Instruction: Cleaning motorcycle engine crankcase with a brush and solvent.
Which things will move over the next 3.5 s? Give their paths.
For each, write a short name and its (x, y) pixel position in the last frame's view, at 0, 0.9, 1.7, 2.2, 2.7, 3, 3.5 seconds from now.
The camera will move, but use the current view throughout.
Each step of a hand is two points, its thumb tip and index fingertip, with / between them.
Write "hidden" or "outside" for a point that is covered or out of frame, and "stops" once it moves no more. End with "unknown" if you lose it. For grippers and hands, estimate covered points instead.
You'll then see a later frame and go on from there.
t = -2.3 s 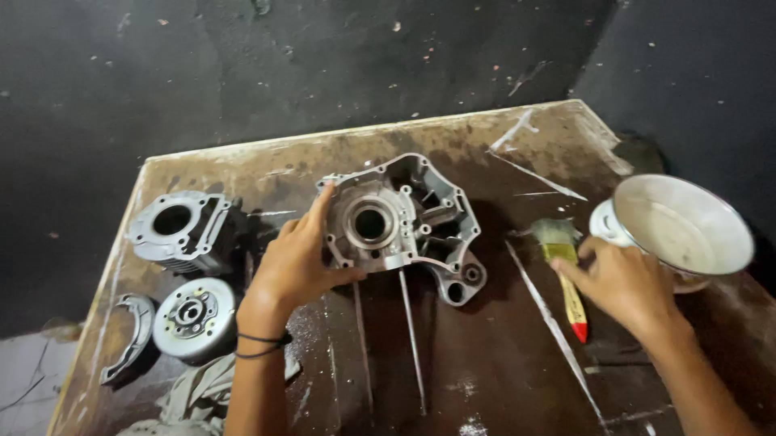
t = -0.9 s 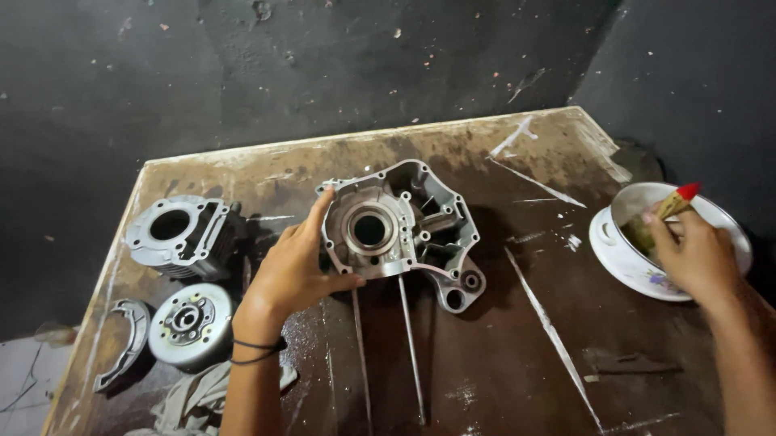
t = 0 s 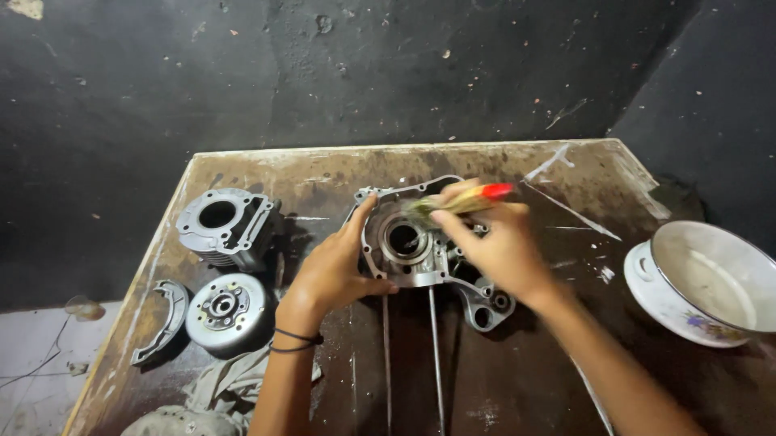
yellow paintbrush with red tip: (458, 202) (394, 244) (409, 250) (413, 219) (437, 230) (437, 235) (444, 232)
right hand: (440, 216)/(441, 202) (384, 256)/(378, 240) (404, 272)/(400, 251) (404, 226)/(400, 208) (436, 251)/(430, 242) (425, 261)/(421, 247) (439, 250)/(431, 237)

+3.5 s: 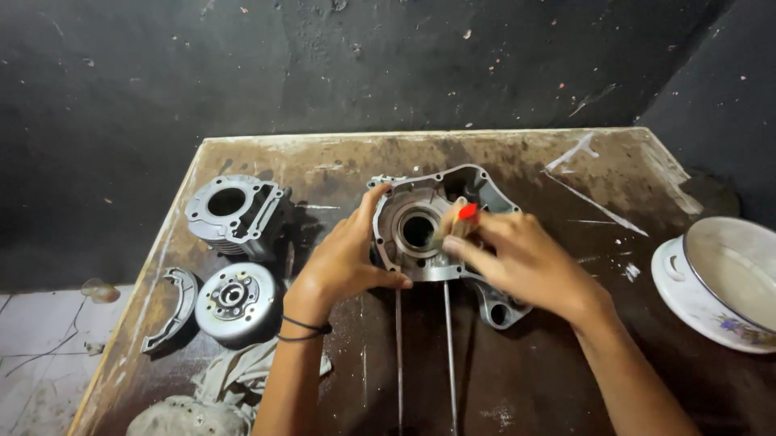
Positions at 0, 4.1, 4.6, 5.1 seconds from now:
yellow paintbrush with red tip: (458, 226) (459, 194) (458, 201) (463, 189)
right hand: (453, 246)/(444, 231) (437, 207)/(435, 204) (429, 204)/(436, 205) (434, 201)/(438, 202)

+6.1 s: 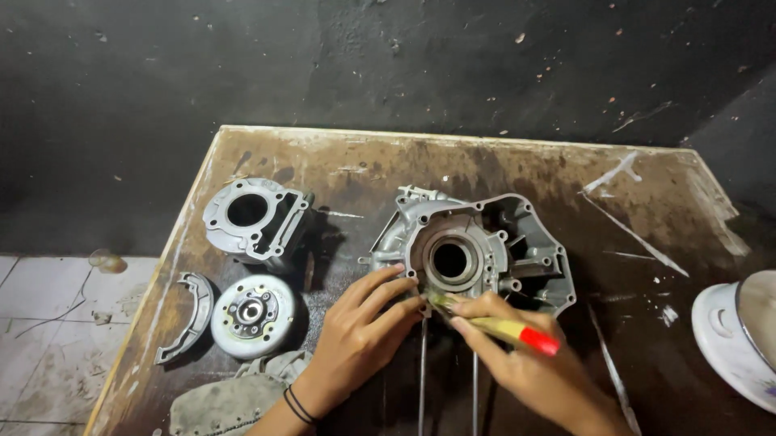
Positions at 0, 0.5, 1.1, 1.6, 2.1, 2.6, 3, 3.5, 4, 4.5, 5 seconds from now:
yellow paintbrush with red tip: (491, 323) (483, 298) (491, 245) (496, 249) (493, 281) (483, 355) (496, 307) (502, 226) (490, 255) (501, 239) (505, 223)
left hand: (416, 316)/(419, 295) (419, 315)/(408, 282) (419, 319)/(410, 282) (416, 322)/(420, 298) (415, 321)/(419, 297) (425, 332)/(400, 258) (425, 330)/(402, 262) (416, 325)/(404, 261) (407, 315)/(399, 258) (397, 298)/(387, 253) (397, 297)/(390, 277)
right hand: (464, 322)/(463, 311) (464, 305)/(459, 290) (458, 249)/(461, 250) (467, 261)/(463, 258) (461, 289)/(457, 282) (459, 348)/(430, 315) (463, 316)/(449, 288) (464, 243)/(459, 238) (456, 267)/(451, 263) (467, 245)/(458, 240) (470, 246)/(460, 241)

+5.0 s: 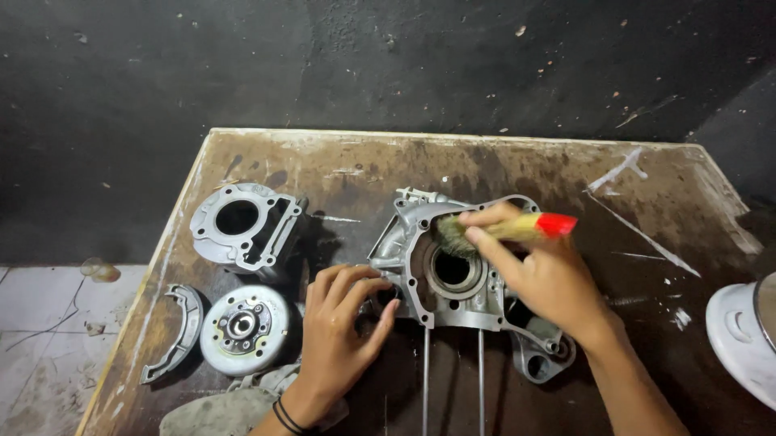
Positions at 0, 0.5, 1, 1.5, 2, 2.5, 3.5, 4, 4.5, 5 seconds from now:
yellow paintbrush with red tip: (503, 229) (490, 283) (481, 340) (529, 361) (507, 367) (508, 350) (492, 348) (503, 364) (502, 364) (461, 317)
right hand: (467, 253)/(457, 247) (465, 298)/(445, 288) (486, 344)/(436, 316) (493, 354)/(463, 341) (487, 349)/(467, 327) (479, 343)/(463, 323) (475, 356)/(454, 326) (476, 374)/(456, 339) (475, 373)/(453, 348) (454, 297)/(435, 275)

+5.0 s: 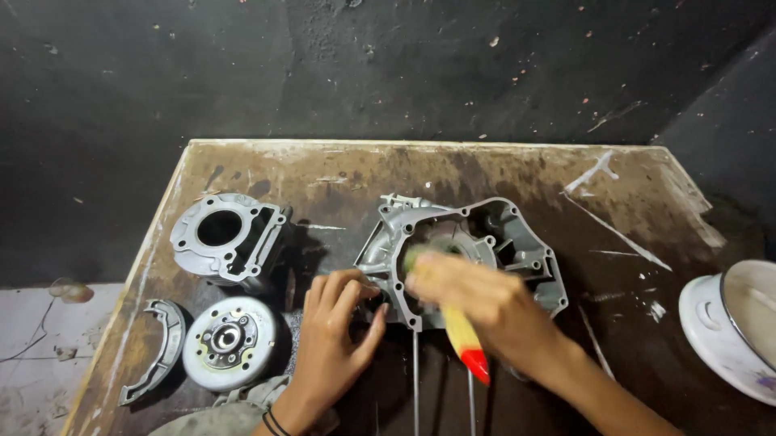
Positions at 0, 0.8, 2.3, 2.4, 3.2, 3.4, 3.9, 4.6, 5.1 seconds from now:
yellow paintbrush with red tip: (450, 312) (478, 250) (469, 291) (493, 237) (517, 233) (490, 272) (492, 310) (491, 307) (502, 313)
right hand: (442, 294)/(423, 274) (441, 279)/(425, 257) (445, 284)/(435, 263) (448, 270)/(440, 247) (484, 241)/(479, 224) (475, 265)/(465, 247) (481, 320)/(459, 283) (469, 321)/(454, 308) (482, 320)/(466, 310)

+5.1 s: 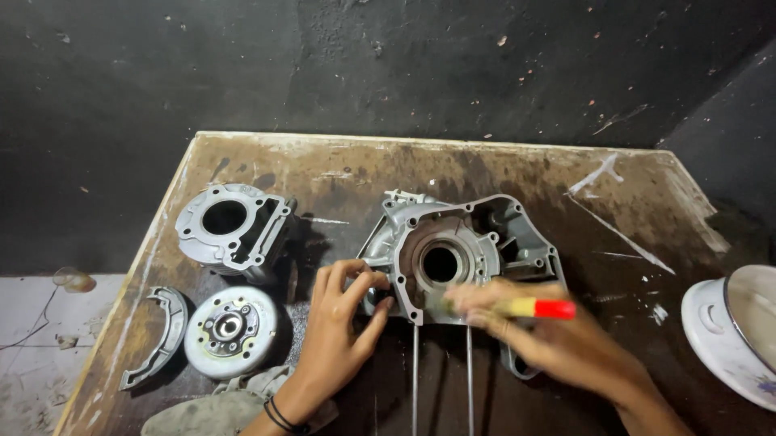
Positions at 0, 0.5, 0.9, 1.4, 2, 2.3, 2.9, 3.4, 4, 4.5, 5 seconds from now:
yellow paintbrush with red tip: (500, 306) (665, 288) (759, 278) (598, 243) (618, 273) (616, 271) (692, 267) (429, 298) (470, 291) (498, 267) (476, 287)
white enamel pot with floral pattern: (736, 333) (736, 333) (746, 320) (630, 282) (611, 278) stops
left hand: (386, 304)/(383, 285) (381, 303)/(376, 282) (385, 306)/(382, 286) (386, 304)/(382, 285) (384, 307)/(380, 287) (382, 307)/(380, 288) (381, 310)/(376, 291) (369, 297)/(349, 259) (366, 297)/(355, 260) (379, 308)/(363, 263) (381, 306)/(363, 263)

